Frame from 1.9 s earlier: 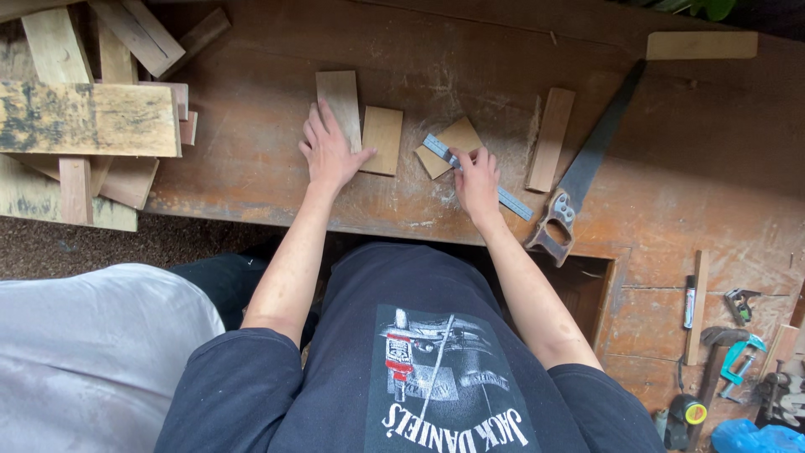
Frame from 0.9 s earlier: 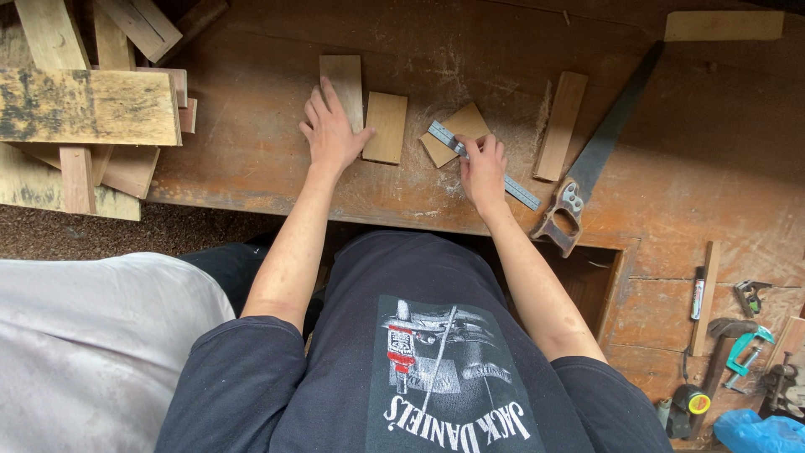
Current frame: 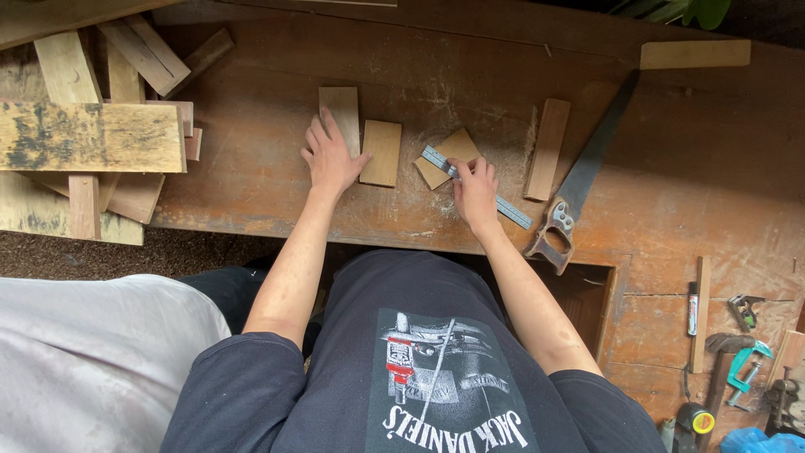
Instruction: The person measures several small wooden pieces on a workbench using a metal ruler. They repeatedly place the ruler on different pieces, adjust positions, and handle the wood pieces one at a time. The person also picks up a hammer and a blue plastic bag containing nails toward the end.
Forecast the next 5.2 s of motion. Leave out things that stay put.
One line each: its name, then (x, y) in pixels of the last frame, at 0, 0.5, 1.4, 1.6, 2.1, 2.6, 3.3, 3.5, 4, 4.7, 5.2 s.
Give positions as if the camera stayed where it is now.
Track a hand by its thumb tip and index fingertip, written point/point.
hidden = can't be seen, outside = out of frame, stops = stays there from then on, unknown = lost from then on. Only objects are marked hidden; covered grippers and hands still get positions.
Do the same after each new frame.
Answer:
metal ruler: (477, 187) (476, 187) (476, 186) (476, 188) (476, 188) (476, 189) (475, 190) (474, 188) (474, 193) (482, 200) (482, 207)
pale wide wooden board: (340, 126) (340, 126) (340, 126) (340, 126) (340, 126) (340, 126) (341, 127) (326, 124) (316, 130) (312, 141) (292, 169)
left hand: (370, 157)/(321, 108) (370, 157)/(323, 109) (371, 161)/(324, 113) (371, 162)/(324, 113) (371, 162)/(325, 111) (371, 163)/(322, 110) (364, 157)/(319, 105) (350, 153)/(299, 103) (343, 156)/(286, 112) (332, 169)/(280, 127) (316, 190)/(260, 151)
right hand: (459, 185)/(451, 160) (459, 184)/(451, 160) (460, 184)/(452, 161) (460, 184)/(453, 162) (460, 185)/(453, 163) (461, 186)/(453, 165) (458, 185)/(452, 165) (457, 185)/(450, 164) (457, 185)/(453, 163) (461, 188)/(461, 165) (469, 193)/(477, 170)

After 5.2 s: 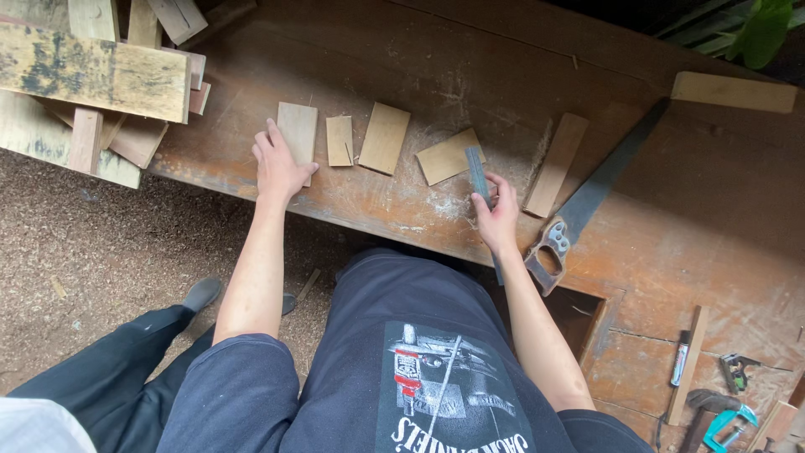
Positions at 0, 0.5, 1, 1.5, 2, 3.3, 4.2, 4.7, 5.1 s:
metal ruler: (487, 214) (487, 222) (480, 217) (478, 203) (474, 192) (447, 181) (426, 177) (426, 178) (416, 168)
small wooden piece with saw slit: (340, 141) (345, 143) (341, 141) (333, 116) hidden (321, 145) stops
tan rectangular wooden block: (384, 138) (384, 138) (384, 138) (384, 138) (384, 138) (364, 102) (401, 136) (388, 134) (388, 134)
left hand: (317, 169)/(264, 118) (345, 168)/(325, 108) (352, 154)/(315, 114) (346, 122)/(353, 101) (374, 176)/(359, 95) (370, 113)/(349, 103) (398, 150)/(400, 104) (433, 173)/(406, 179) (422, 165)/(409, 165)
right hand: (476, 198)/(487, 175) (476, 204)/(481, 187) (470, 200)/(477, 181) (465, 191)/(481, 165) (463, 184)/(471, 158) (449, 183)/(451, 175) (430, 179)/(430, 158) (471, 201)/(477, 188) (501, 269)/(532, 251)

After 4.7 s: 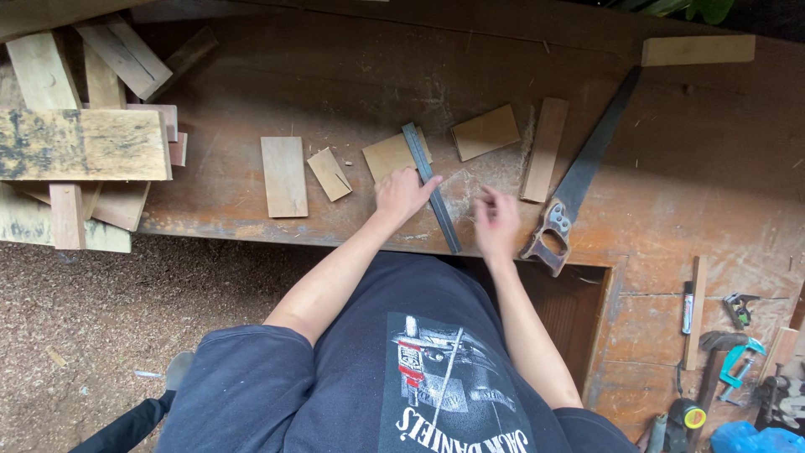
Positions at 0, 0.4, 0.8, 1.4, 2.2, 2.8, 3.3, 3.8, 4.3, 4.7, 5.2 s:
metal ruler: (431, 187) (420, 179) (374, 160) (329, 172) (311, 163) (320, 151) (346, 164) (406, 161) stops
hand saw with wooden handle: (580, 175) (580, 175) (584, 172) (424, 182) (421, 176) (417, 176) (396, 176) stops
pale wide wooden board: (284, 176) (284, 176) (284, 176) (284, 176) (284, 176) (284, 176) (284, 176) (276, 169) (268, 170) (275, 170) (268, 171)
small wooden piece with saw slit: (330, 174) (330, 174) (330, 174) (330, 174) (330, 174) (330, 174) (330, 174) (330, 174) (330, 174) (330, 174) (264, 147)
left hand: (438, 181)/(412, 192) (425, 176)/(413, 177) (378, 152)/(369, 154) (340, 164)/(323, 155) (301, 145)/(306, 151) (310, 143)/(308, 143) (343, 167)/(340, 165) (298, 183)/(259, 169) (294, 186)/(252, 167) (304, 183)/(241, 153) (289, 153)/(236, 137)
right hand: (480, 203)/(484, 189) (519, 263)/(547, 240) (538, 252)/(547, 238) (464, 257)/(465, 252) (476, 244)/(470, 234) (485, 237)/(480, 225) (394, 201)/(389, 193) (436, 203)/(434, 194) (442, 202)/(440, 194) (443, 203)/(440, 195) (439, 206)/(435, 199)

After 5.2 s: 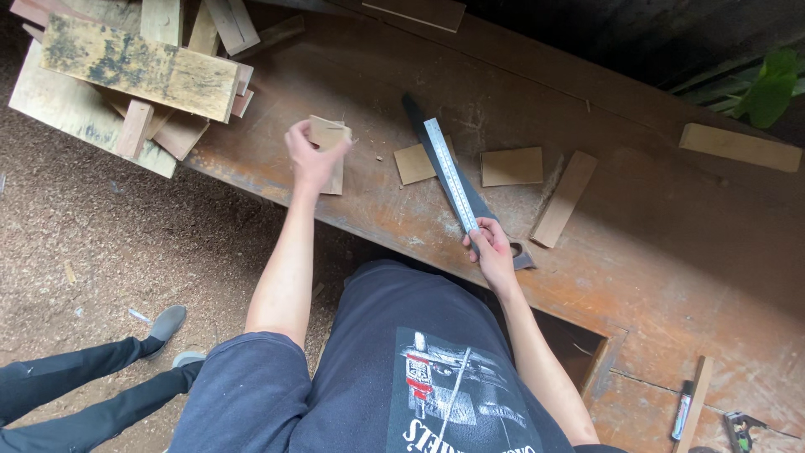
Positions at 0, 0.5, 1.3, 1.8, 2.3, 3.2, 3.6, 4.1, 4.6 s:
metal ruler: (455, 186) (445, 183) (436, 174) (412, 149) (416, 154) (422, 188) stops
pale wide wooden board: (327, 159) (327, 159) (336, 163) (323, 151) (353, 151) (382, 169) (382, 169) (380, 180) (380, 181)
small wooden piece with saw slit: (328, 135) (319, 150) hidden hidden hidden hidden (336, 175) stops
left hand: (350, 146)/(308, 119) (339, 170)/(301, 131) (353, 186)/(320, 132) (312, 158)/(324, 139) (354, 163)/(338, 132) (373, 175)/(362, 137) (386, 165)/(382, 132) (387, 159)/(388, 140) (387, 158)/(386, 143)
right hand: (473, 232)/(471, 224) (466, 226)/(464, 218) (459, 215)/(457, 207) (434, 197)/(431, 188) (442, 199)/(440, 190) (450, 224)/(449, 213) (455, 219)/(453, 206) (461, 219)/(459, 206) (461, 218)/(461, 206)

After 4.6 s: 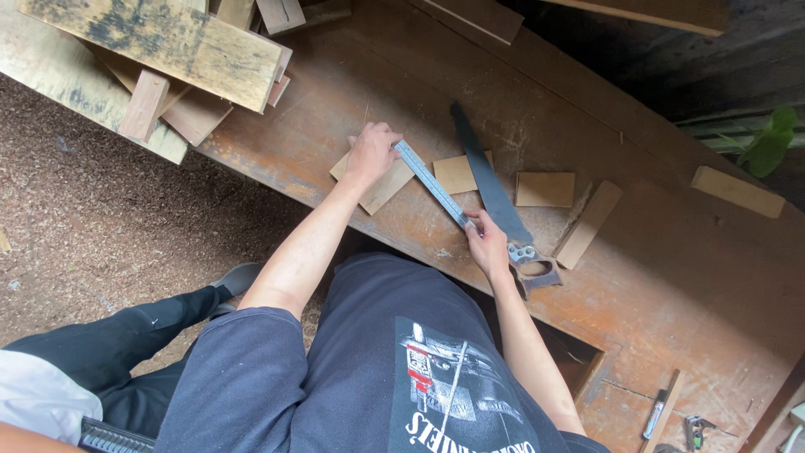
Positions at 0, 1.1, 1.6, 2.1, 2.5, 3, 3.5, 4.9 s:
left hand: (398, 155)/(400, 138) (396, 151)/(402, 134) (395, 143)/(402, 141) (396, 143)/(403, 142) (398, 150)/(402, 142) (398, 150)/(399, 148) (405, 158)/(400, 151) (395, 168)/(383, 121)

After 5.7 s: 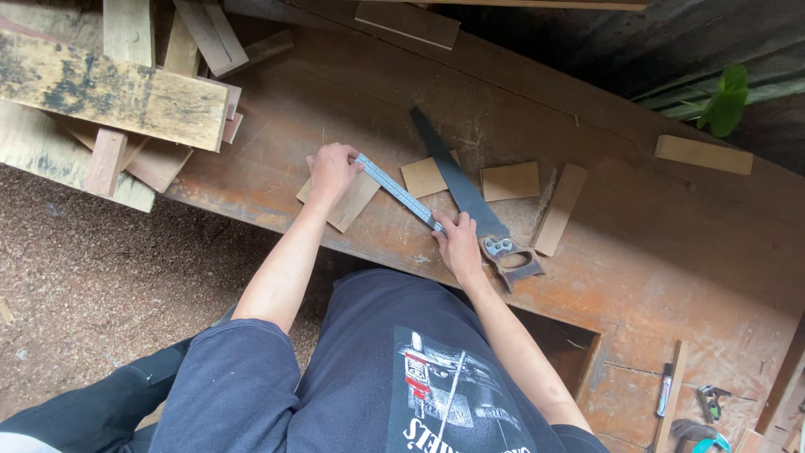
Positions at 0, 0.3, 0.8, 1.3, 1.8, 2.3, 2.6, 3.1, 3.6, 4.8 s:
metal ruler: (400, 194) (400, 194) (404, 196) (404, 198) (406, 198) (403, 195) (406, 195) (411, 191) (406, 192) (418, 227)
left hand: (361, 166)/(358, 158) (365, 168)/(361, 154) (361, 164)/(366, 159) (382, 206)/(381, 153) (378, 203)/(363, 148) (385, 198)/(364, 145) (377, 214)/(349, 166) (365, 199)/(351, 175) (339, 186)/(338, 175) (381, 221)/(351, 181)
right hand: (436, 234)/(434, 213) (436, 234)/(435, 213) (438, 234)/(437, 213) (436, 233)/(434, 212) (438, 235)/(437, 214) (436, 236)/(436, 213) (439, 234)/(442, 216) (443, 231)/(448, 212) (440, 229)/(443, 210) (454, 254)/(446, 233)

